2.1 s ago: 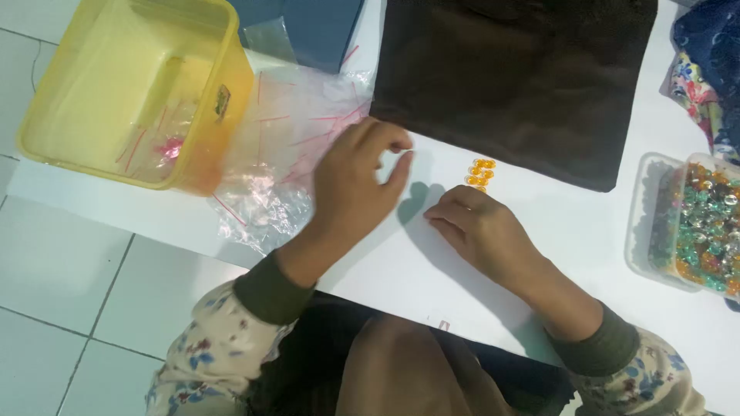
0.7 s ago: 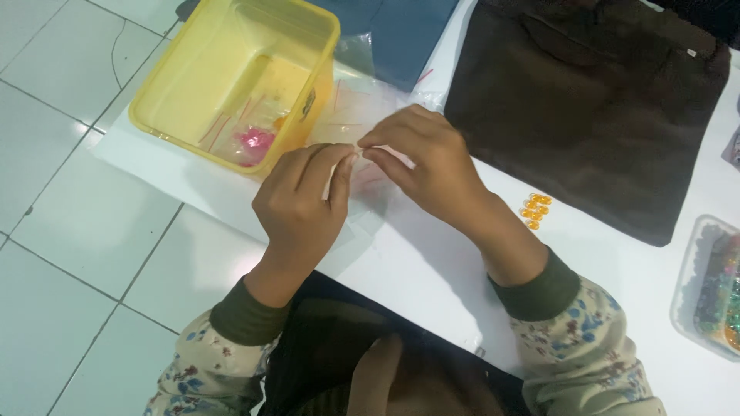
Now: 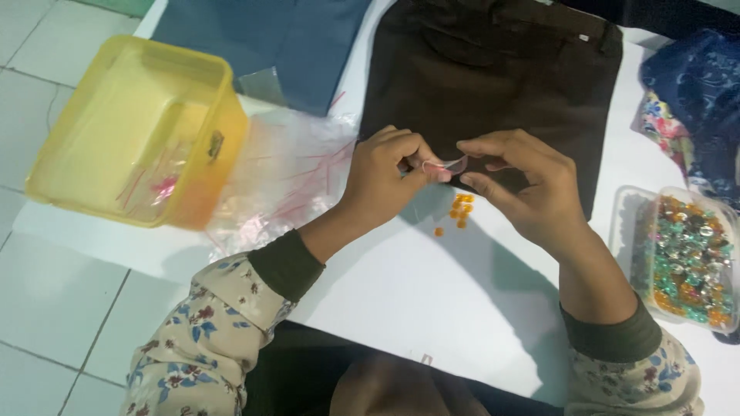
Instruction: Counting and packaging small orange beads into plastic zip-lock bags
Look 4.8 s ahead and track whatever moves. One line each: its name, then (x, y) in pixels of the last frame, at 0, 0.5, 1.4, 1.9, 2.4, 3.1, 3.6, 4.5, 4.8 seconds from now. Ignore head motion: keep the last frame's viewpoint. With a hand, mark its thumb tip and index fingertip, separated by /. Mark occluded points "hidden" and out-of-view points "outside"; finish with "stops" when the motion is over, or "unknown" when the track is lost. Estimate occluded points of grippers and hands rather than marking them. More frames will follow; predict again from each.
small clear zip-lock bag: (437, 185) (447, 204) (446, 211) (441, 205) (429, 160) (426, 151) (453, 194) (439, 160) (458, 188)
orange bead: (461, 224) (461, 224) (461, 224) (461, 224) (461, 224) (461, 224) (461, 224) (468, 211) (470, 187)
left hand: (447, 170)/(433, 168) (458, 208)/(428, 196) (441, 218)/(437, 173) (441, 226)/(450, 178) (432, 185)/(437, 137) (436, 179)/(430, 120) (454, 220)/(460, 166) (448, 189)/(444, 131) (465, 216)/(466, 156)
right hand: (460, 176)/(464, 152) (459, 196)/(459, 186) (446, 213)/(453, 201) (444, 218)/(456, 213) (474, 177)/(480, 165) (443, 236)/(437, 236) (466, 186)/(466, 178) (472, 221)/(467, 211) (475, 189)/(471, 180)

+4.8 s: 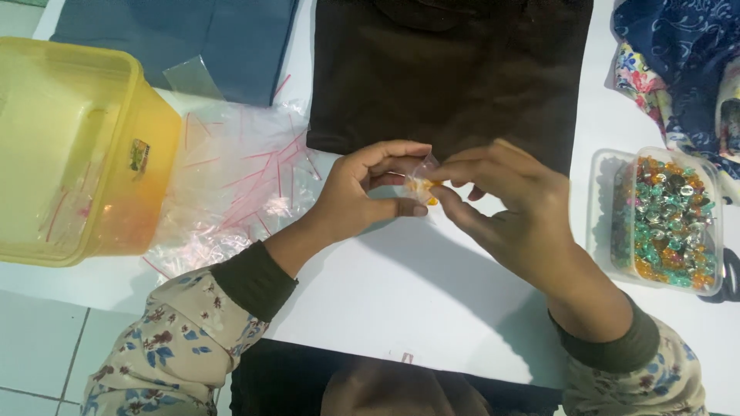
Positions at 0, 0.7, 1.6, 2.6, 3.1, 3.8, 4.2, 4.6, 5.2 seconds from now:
small clear zip-lock bag: (421, 181) (401, 157) (404, 159) (417, 177) (404, 159) (412, 167) (416, 173) (410, 167) (418, 174)
orange bead: (432, 201) (432, 201) (432, 201) (430, 179) hidden hidden hidden hidden hidden
orange bead: (436, 193) (436, 193) (436, 193) (436, 191) (436, 190) (449, 169) hidden hidden hidden
orange bead: (436, 182) (436, 182) (436, 182) (436, 182) (436, 182) (436, 182) (436, 182) (438, 182) (443, 159)
left hand: (430, 213)/(427, 145) (413, 187)/(404, 124) (412, 190)/(404, 127) (425, 205)/(421, 139) (418, 189)/(408, 127) (423, 197)/(415, 133) (419, 204)/(416, 137) (420, 199)/(412, 131) (420, 202)/(417, 139)
right hand: (437, 185)/(429, 178) (423, 205)/(420, 203) (447, 167)/(439, 164) (429, 181)/(425, 170) (449, 189)/(442, 185) (444, 176)/(446, 164) (445, 164)/(447, 150) (451, 184)/(444, 175) (443, 169)/(446, 152)

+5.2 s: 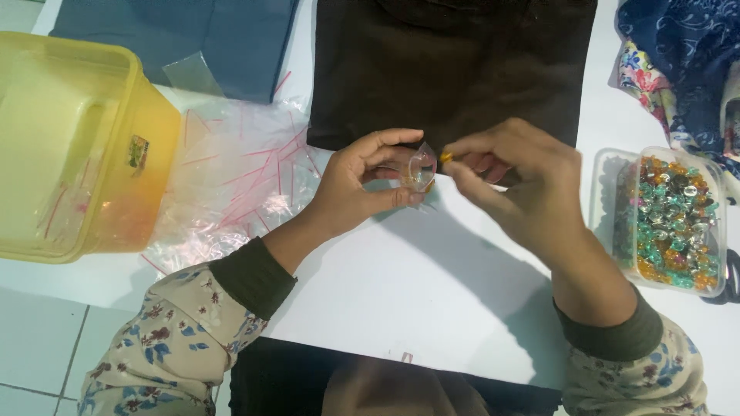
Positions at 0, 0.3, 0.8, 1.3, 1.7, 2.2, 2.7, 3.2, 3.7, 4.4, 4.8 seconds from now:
small clear zip-lock bag: (420, 171) (420, 175) (407, 158) (410, 161) (419, 167) (410, 158) (413, 158) (419, 186) (423, 180) (419, 197) (405, 198)
orange bead: (445, 156) (427, 175) hidden hidden hidden hidden hidden hidden hidden hidden hidden
orange bead: hidden hidden hidden (432, 189) (448, 155) hidden hidden hidden hidden hidden hidden
orange bead: (427, 189) (427, 189) (427, 189) (427, 189) (427, 189) (442, 170) (454, 154) hidden hidden hidden hidden
left hand: (422, 200)/(419, 136) (424, 203)/(423, 138) (420, 187)/(409, 125) (420, 190)/(410, 127) (426, 197)/(419, 133) (421, 187)/(413, 126) (419, 184)/(413, 125) (422, 202)/(430, 144) (418, 196)/(438, 175) (419, 185)/(419, 183) (413, 174)/(418, 174)
right hand: (446, 166)/(448, 149) (429, 181)/(430, 159) (439, 188)/(431, 175) (428, 197)/(427, 191) (443, 169)/(449, 149) (443, 187)/(440, 174) (449, 166)/(450, 150) (438, 186)/(433, 166) (447, 179)/(444, 175) (434, 183)/(434, 180) (422, 182)/(419, 146)

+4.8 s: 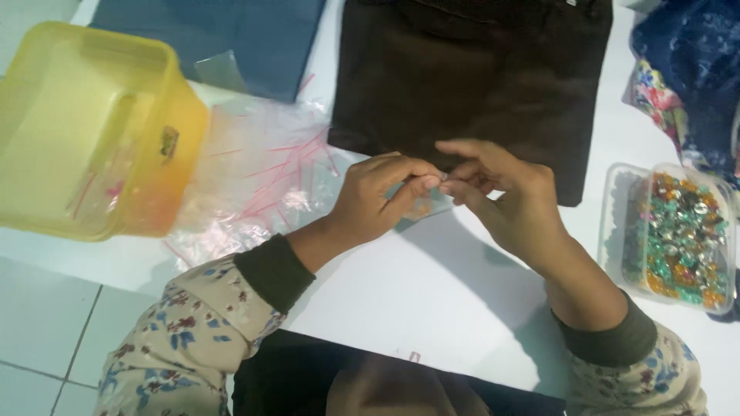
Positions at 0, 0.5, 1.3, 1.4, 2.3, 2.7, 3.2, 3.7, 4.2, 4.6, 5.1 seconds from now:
small clear zip-lock bag: (425, 199) (402, 193) (96, 125) (129, 143) (145, 161) (151, 168) hidden hidden hidden hidden hidden
left hand: (435, 177)/(439, 176) (395, 170)/(401, 157) (64, 185)/(74, 189) (76, 189)/(95, 173) (101, 193)/(94, 186) (53, 166)/(67, 154) (301, 124)/(320, 104) (651, 213)/(662, 206) (675, 204)/(690, 198) (678, 203)/(684, 200) (677, 203)/(679, 196)
right hand: (442, 185)/(441, 150) (449, 178)/(452, 168) (84, 103)/(102, 104) (118, 131)/(138, 132) (160, 190)/(142, 159) (127, 147)/(92, 102) (355, 135)/(333, 94) (739, 219)/(738, 195) (727, 212)/(722, 192) stops

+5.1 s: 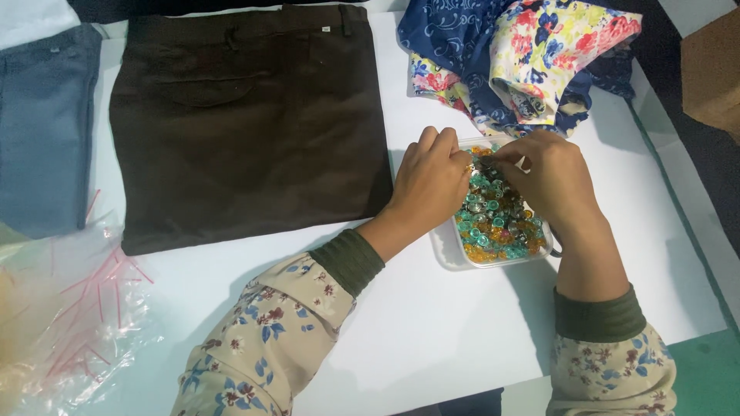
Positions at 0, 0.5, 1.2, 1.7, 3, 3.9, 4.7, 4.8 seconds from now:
orange bead: hidden (423, 169) (272, 253) (266, 249) stops
orange bead: hidden (451, 162) (343, 213) (276, 244) stops
left hand: (464, 174)/(461, 169) (422, 178)/(427, 167) (257, 264)/(260, 256) (251, 261)/(251, 249) (451, 166)/(450, 159) (456, 165)/(452, 165) (466, 169)/(458, 160) (457, 164)/(446, 156)
right hand: (507, 167)/(496, 154) (455, 172)/(458, 161) (276, 258)/(270, 254) (271, 251)/(265, 245) (472, 155)/(485, 150) (478, 155)/(484, 148) (478, 149)/(487, 142) (480, 143)/(488, 135)

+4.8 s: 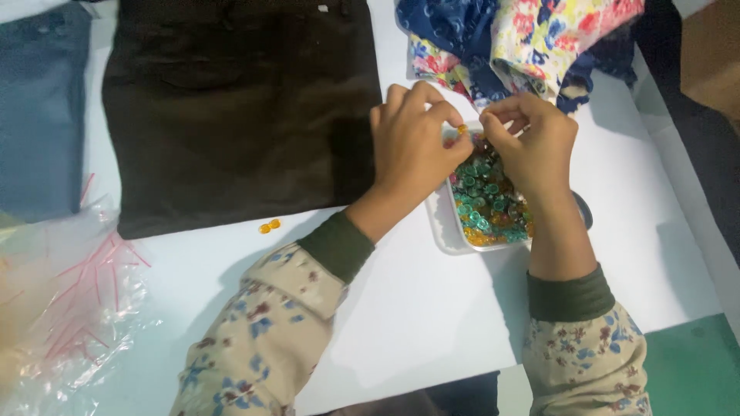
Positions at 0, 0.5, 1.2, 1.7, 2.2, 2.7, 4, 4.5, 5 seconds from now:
orange bead: (462, 129) hidden hidden hidden hidden (268, 239) stops
orange bead: hidden (313, 244) (284, 236) (278, 238) (278, 237) stops
left hand: (460, 139)/(449, 131) (264, 250)/(260, 243) (261, 254)/(260, 249) (259, 249)/(260, 243) (257, 246)/(254, 244) (252, 241)/(242, 238) (480, 170)/(499, 170) (479, 169)/(489, 173) (472, 165)/(483, 174)
right hand: (483, 120)/(492, 111) (308, 248)/(308, 243) (283, 242)/(282, 235) (280, 247)/(279, 239) (280, 245)/(279, 237) (281, 241)/(280, 236) (522, 190)/(504, 182) (522, 189)/(502, 180) (520, 183)/(513, 175)

